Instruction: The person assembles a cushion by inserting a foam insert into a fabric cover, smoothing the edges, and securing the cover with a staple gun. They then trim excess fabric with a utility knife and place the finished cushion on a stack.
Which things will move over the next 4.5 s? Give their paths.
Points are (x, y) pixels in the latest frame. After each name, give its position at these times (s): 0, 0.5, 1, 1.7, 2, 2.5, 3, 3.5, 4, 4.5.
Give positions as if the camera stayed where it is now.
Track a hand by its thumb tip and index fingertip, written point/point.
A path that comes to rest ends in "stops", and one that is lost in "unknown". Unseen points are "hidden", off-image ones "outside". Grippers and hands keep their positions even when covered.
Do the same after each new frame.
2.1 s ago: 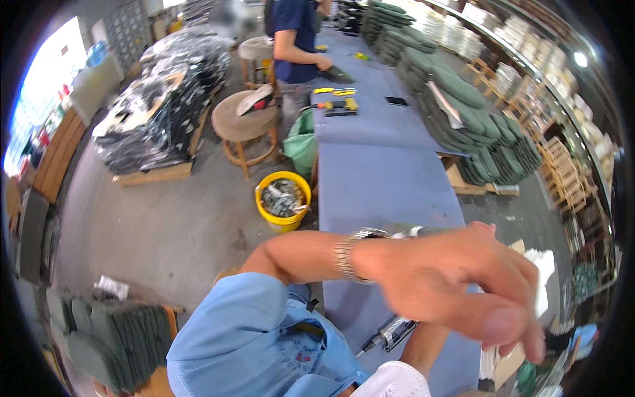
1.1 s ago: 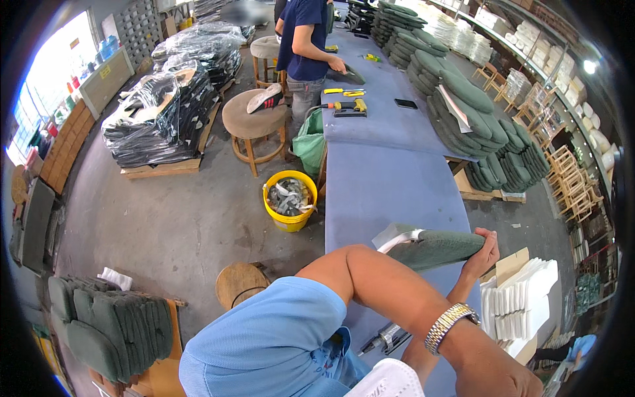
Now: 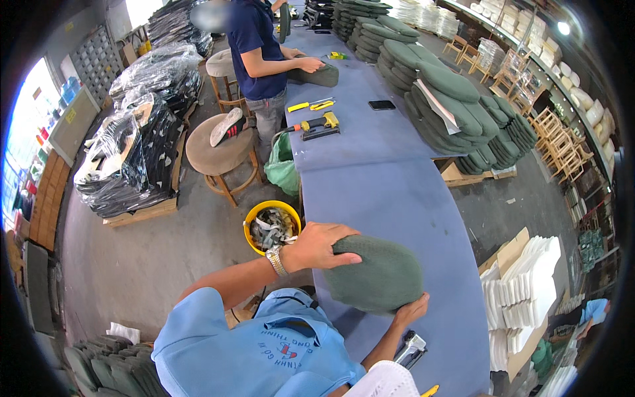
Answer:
green fabric-covered cushion: (373, 273) (358, 257) (426, 303) (404, 274) (415, 274) (420, 286) (419, 293) (420, 296) (414, 299) (418, 291)
left hand: (358, 262)/(357, 236) (328, 210)/(322, 206) (381, 281)/(373, 288) (423, 276)/(441, 242) (424, 260)/(445, 241) (415, 282)/(447, 261) (415, 279)/(445, 269) (426, 287)/(453, 281) (439, 270)/(455, 260) (468, 256)/(468, 262)
right hand: (428, 296)/(416, 293) (410, 317)/(405, 310) (505, 276)/(497, 265) (466, 250)/(467, 240) (448, 272)/(465, 261) (438, 285)/(455, 271) (438, 290)/(452, 285) (452, 299)/(456, 300) (456, 271)/(466, 265) (489, 261)/(488, 263)

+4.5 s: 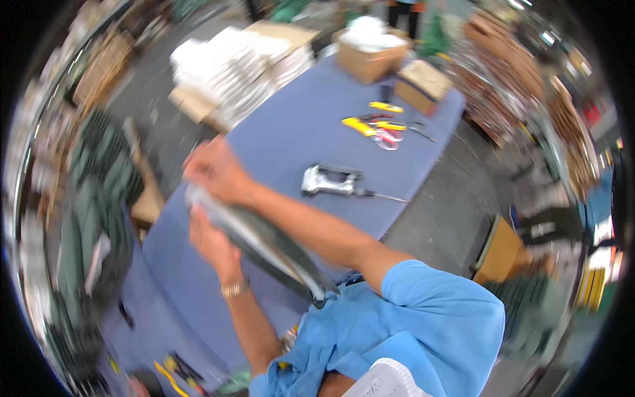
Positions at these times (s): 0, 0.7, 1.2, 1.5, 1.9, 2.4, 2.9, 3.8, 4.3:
green fabric-covered cushion: (260, 243) (272, 212) (260, 209) (272, 210) (272, 210) (295, 217) (296, 204) (276, 209) (278, 207)
left hand: (197, 206)/(205, 196) (242, 182)/(237, 176) (236, 183)/(230, 176) (243, 177)/(236, 170) (244, 177)/(237, 169) (250, 168)/(243, 163) (243, 162)/(242, 159) (239, 181)/(244, 172) (253, 161)/(252, 153)
right hand: (190, 178)/(193, 176) (241, 169)/(242, 169) (234, 171)/(242, 165) (236, 166)/(248, 160) (237, 161)/(249, 159) (238, 160)/(253, 160) (234, 150)/(246, 155) (255, 164)/(266, 176) (262, 166)/(272, 177)

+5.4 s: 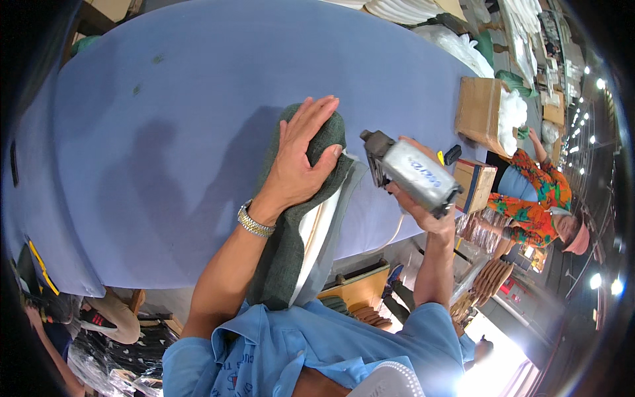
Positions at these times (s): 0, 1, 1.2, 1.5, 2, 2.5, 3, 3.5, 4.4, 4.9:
green fabric-covered cushion: (306, 210) (305, 207) (306, 206) (302, 203) (303, 207) (294, 198) (288, 213) (221, 183) (234, 191) (246, 195)
silver pneumatic staple gun: (411, 174) (387, 178) (388, 181) (385, 172) (373, 155) (365, 149) (350, 140) (416, 247) (517, 219) (521, 201)
left hand: (336, 151)/(335, 103) (333, 158)/(340, 107) (334, 159)/(343, 107) (333, 157)/(339, 105) (345, 95)/(342, 117) (353, 93)/(331, 123) (335, 82)/(322, 105) (202, 83)/(212, 83) (217, 119)/(186, 102) (252, 134)/(199, 119)
right hand: (394, 187)/(402, 144) (387, 201)/(372, 138) (391, 205)/(371, 140) (387, 197)/(366, 134) (372, 186)/(352, 121) (371, 197)/(353, 123) (349, 160)/(338, 112) (389, 233)/(411, 210) (505, 211)/(518, 199) (511, 196)/(523, 186)

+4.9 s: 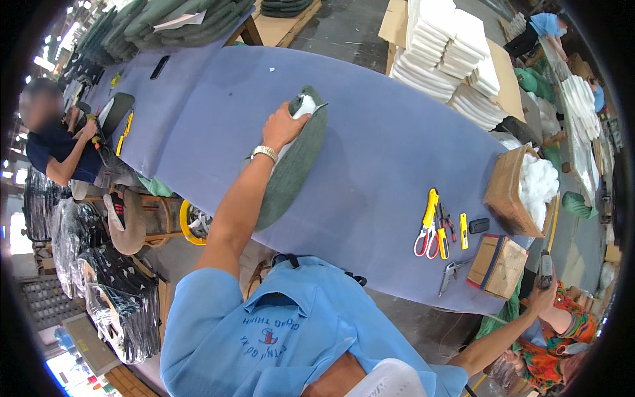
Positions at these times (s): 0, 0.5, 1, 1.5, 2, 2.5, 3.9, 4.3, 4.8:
green fabric-covered cushion: (290, 159) (294, 161) (284, 168) (311, 183) (278, 173) (280, 175) (297, 208) (301, 209) (298, 218)
silver pneumatic staple gun: (546, 271) (555, 262) (582, 254) hidden hidden hidden hidden hidden hidden
left hand: (309, 116)/(288, 103) (314, 127)/(295, 105) (275, 154)/(270, 155) (286, 176)/(286, 170) (254, 187)/(265, 179) (242, 190)/(247, 186) (267, 203)/(289, 188) (270, 203)/(282, 199) (268, 185)/(278, 182)
right hand: (539, 280)/(553, 266) (555, 268)/(566, 262) (519, 272)/(524, 269) (319, 198)/(325, 192) (305, 191)/(309, 199) (309, 196)/(311, 207) (298, 235)/(302, 235) (321, 270)/(324, 272) (389, 239)/(398, 232)

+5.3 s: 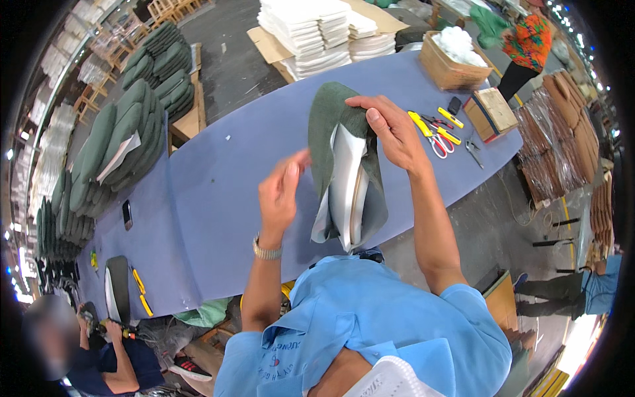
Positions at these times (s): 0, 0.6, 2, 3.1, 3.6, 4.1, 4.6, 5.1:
green fabric-covered cushion: (345, 164) (308, 177) (335, 173) (339, 159) (341, 158) (393, 156) (392, 196) (402, 198)
left hand: (296, 169)/(305, 156) (275, 118)/(286, 96) (309, 105)/(315, 91) (354, 211)/(316, 173) (350, 218)/(318, 185) (363, 203)/(357, 168) (383, 243)/(364, 215) (406, 177)/(392, 136)
right hand: (366, 110)/(351, 104) (307, 182)/(313, 144) (339, 137)/(339, 129) (349, 122)/(361, 124) (349, 126)/(360, 126) (417, 127)/(421, 133) (392, 144)/(396, 149) (396, 152)/(398, 158)

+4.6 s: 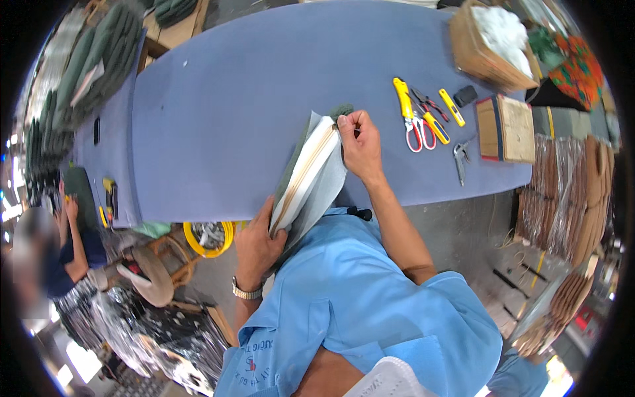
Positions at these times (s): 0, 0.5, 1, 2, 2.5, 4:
left hand: (281, 230)/(270, 194) (335, 168)/(330, 113) (336, 154)/(333, 122) (338, 157)/(339, 129) (343, 153)/(339, 131) (349, 154)/(347, 135)
right hand: (339, 119)/(343, 126) (343, 130)/(346, 136) (339, 139)/(345, 128) (350, 140)/(345, 134) (354, 137)/(350, 132) (352, 129)/(364, 145)

